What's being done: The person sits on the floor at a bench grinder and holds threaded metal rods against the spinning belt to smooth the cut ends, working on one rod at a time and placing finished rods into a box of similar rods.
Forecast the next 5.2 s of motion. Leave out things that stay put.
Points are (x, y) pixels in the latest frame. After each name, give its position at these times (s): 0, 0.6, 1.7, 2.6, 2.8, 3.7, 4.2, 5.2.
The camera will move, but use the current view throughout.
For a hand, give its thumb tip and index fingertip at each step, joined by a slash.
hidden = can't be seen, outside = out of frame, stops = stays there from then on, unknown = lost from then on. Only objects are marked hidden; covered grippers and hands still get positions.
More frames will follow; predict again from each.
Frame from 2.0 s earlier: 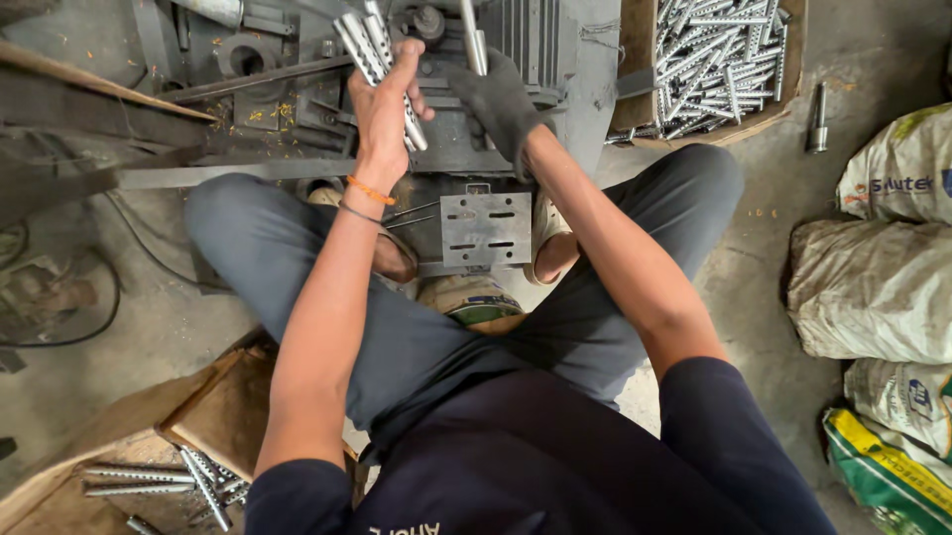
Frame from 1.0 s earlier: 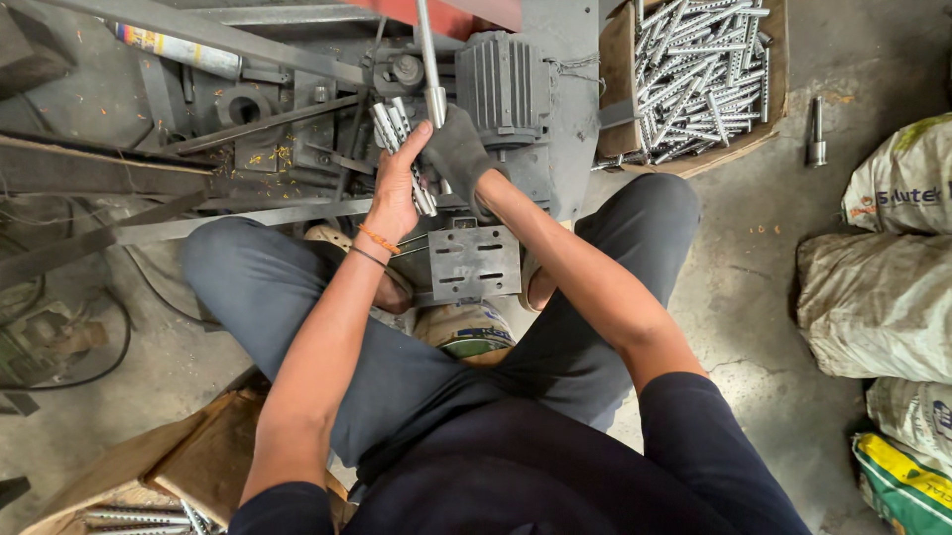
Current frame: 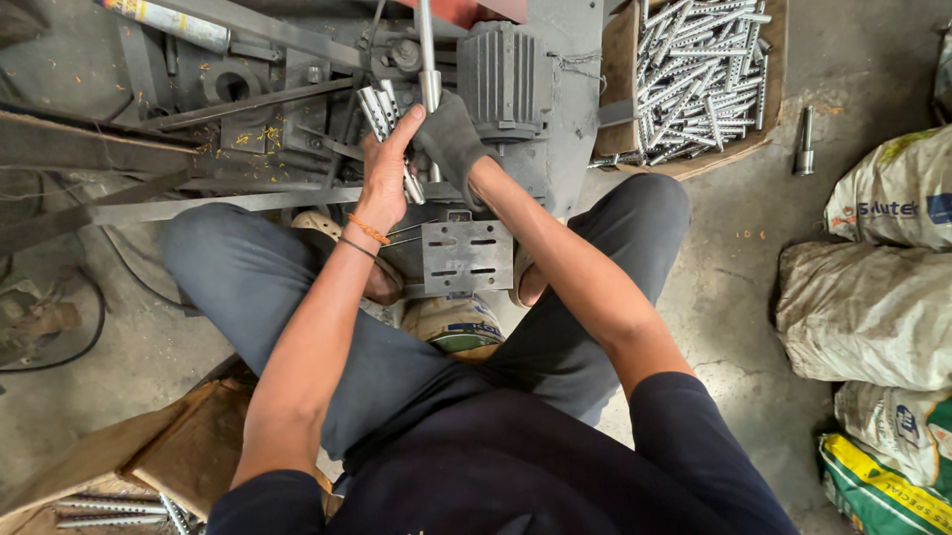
bunch of perforated silver metal rods: (391, 140) (372, 121) (383, 34) (377, 7) (376, 6) (377, 37) (378, 83) (384, 159)
long steel rod with cylindrical handle: (430, 89) (413, 64) outside outside outside outside (428, 17) (432, 94)
left hand: (418, 112)/(417, 123) (398, 88)/(400, 108) outside/(397, 38) outside/(399, 7) outside/(400, 4) (416, 7)/(402, 26) (416, 55)/(403, 63) (421, 135)/(407, 138)
right hand: (402, 112)/(405, 122) (383, 88)/(390, 98) (398, 11)/(406, 24) outside outside outside/(398, 16) (400, 37)/(399, 60) (400, 124)/(402, 139)

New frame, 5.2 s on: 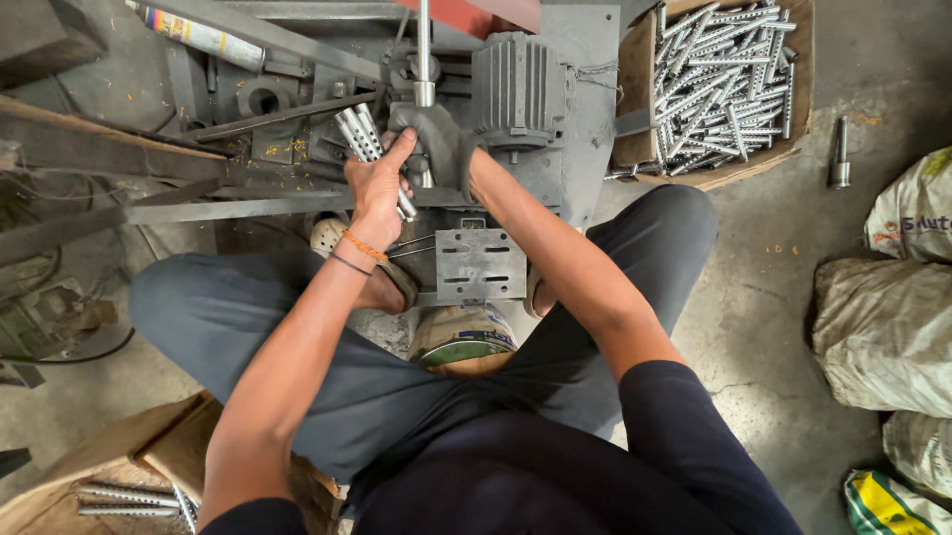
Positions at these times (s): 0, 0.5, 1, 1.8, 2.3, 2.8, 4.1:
bunch of perforated silver metal rods: (376, 158) (266, 83) (262, 107) (275, 115) (308, 93) (399, 125) (379, 55)
long steel rod with cylindrical handle: (424, 94) (378, 79) (407, 162) (445, 178) (437, 149) (446, 80) outside
left hand: (412, 133)/(401, 137) (298, 78)/(270, 64) (260, 118)/(231, 122) (222, 58)/(226, 77) (331, 65)/(325, 75) (425, 94)/(421, 118) (400, 11)/(403, 48)
right hand: (392, 123)/(395, 139) (348, 103)/(356, 92) (390, 197)/(399, 171) (432, 192)/(444, 198) (413, 163)/(426, 169) (420, 94)/(429, 104) (388, 8)/(393, 28)

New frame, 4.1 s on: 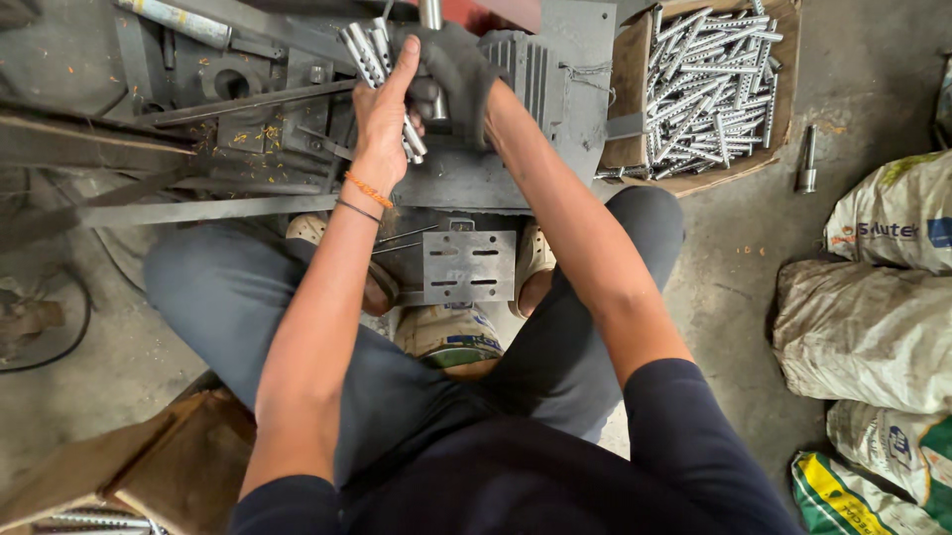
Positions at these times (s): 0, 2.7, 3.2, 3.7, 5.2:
bunch of perforated silver metal rods: (384, 89) hidden (367, 150) (330, 126) (415, 162)
long steel rod with cylindrical handle: (431, 15) (489, 304) (444, 197) (435, 107) (453, 104)
right hand: (395, 38)/(400, 60) (469, 318)/(486, 303) (423, 223)/(425, 203) (412, 127)/(423, 129) (426, 129)/(432, 137)

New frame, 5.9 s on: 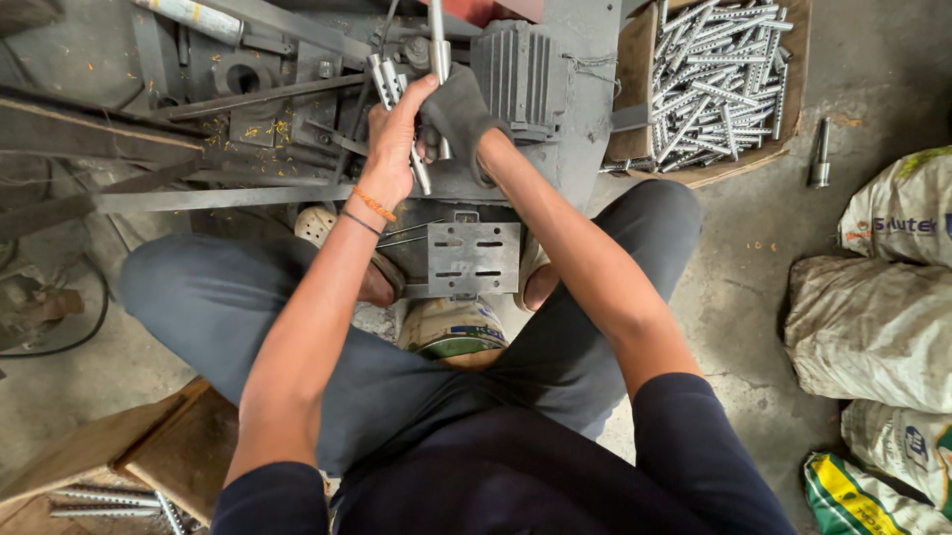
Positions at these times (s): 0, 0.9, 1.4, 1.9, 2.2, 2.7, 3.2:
bunch of perforated silver metal rods: (400, 120) (393, 56) (397, 39) (389, 30) (387, 30) (384, 31) (378, 65)
long steel rod with cylindrical handle: (440, 59) outside outside outside outside outside outside
left hand: (431, 79)/(423, 103) (427, 6)/(413, 50) outside/(412, 32) outside/(415, 17) outside/(415, 5) outside/(409, 5) (409, 16)/(402, 37)
right hand: (415, 95)/(416, 101) (404, 23)/(413, 29) outside/(412, 10) outside/(406, 2) outside outside outside/(392, 23)

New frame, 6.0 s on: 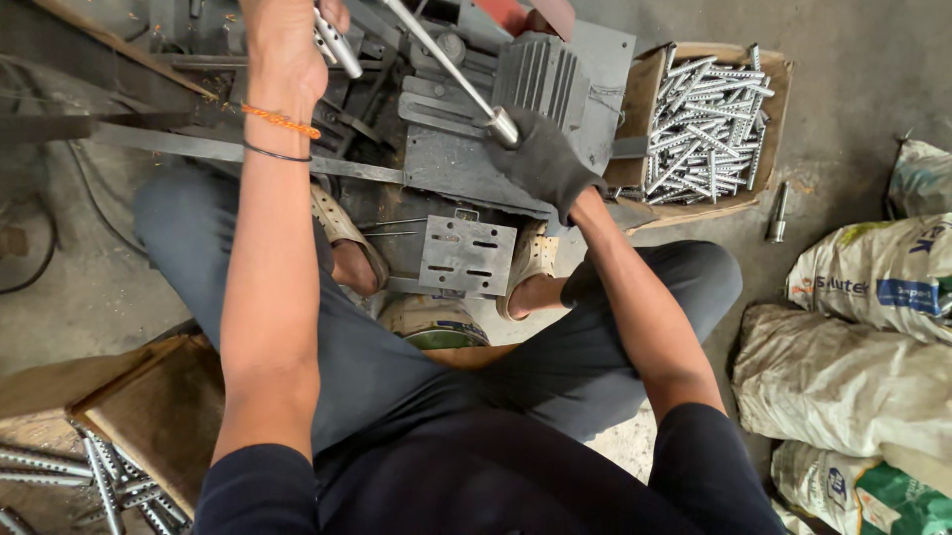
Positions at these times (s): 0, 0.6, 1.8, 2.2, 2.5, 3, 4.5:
bunch of perforated silver metal rods: (333, 42) (471, 85) (453, 101) (452, 44) (463, 13) (467, 12) (450, 150)
long steel rod with cylindrical handle: (503, 126) (533, 70) (502, 55) outside outside outside (497, 81)
left hand: outside (510, 64)/(494, 75) (484, 62)/(473, 93) (484, 1)/(465, 41) outside/(474, 14) outside/(479, 9) (474, 113)/(465, 136)
right hand: (487, 146)/(494, 139) (495, 85)/(501, 88) (467, 80)/(474, 91) (468, 6)/(469, 22) outside outside (464, 99)/(461, 120)

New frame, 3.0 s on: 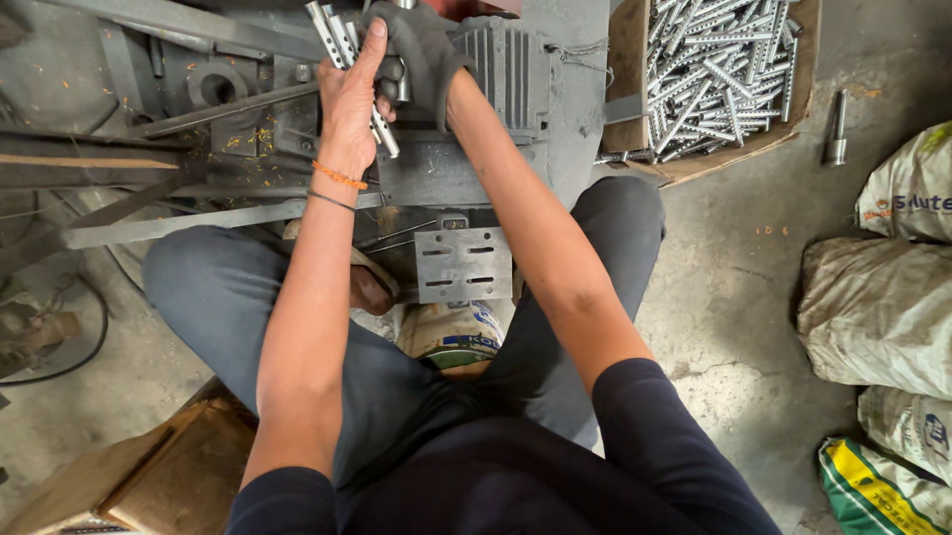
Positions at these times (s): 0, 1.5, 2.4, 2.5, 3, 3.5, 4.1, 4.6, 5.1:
bunch of perforated silver metal rods: (354, 77) (379, 220) (328, 204) (309, 193) (284, 189) (251, 183) (337, 155) (365, 175) (365, 161)
long steel rod with cylindrical handle: (405, 6) (411, 137) (573, 150) (594, 143) (394, 255) (409, 227) (406, 123) (405, 129) (400, 118)
left hand: (378, 25)/(369, 67) (391, 181)/(395, 199) (303, 161)/(325, 175) (268, 146)/(294, 160) unknown
right hand: (366, 11)/(368, 46) (380, 165)/(385, 185) (594, 104)/(584, 133) (567, 110)/(564, 138) (378, 274)/(384, 253) (378, 251)/(393, 237) (375, 143)/(383, 148) (374, 143)/(381, 154) (380, 148)/(384, 166)

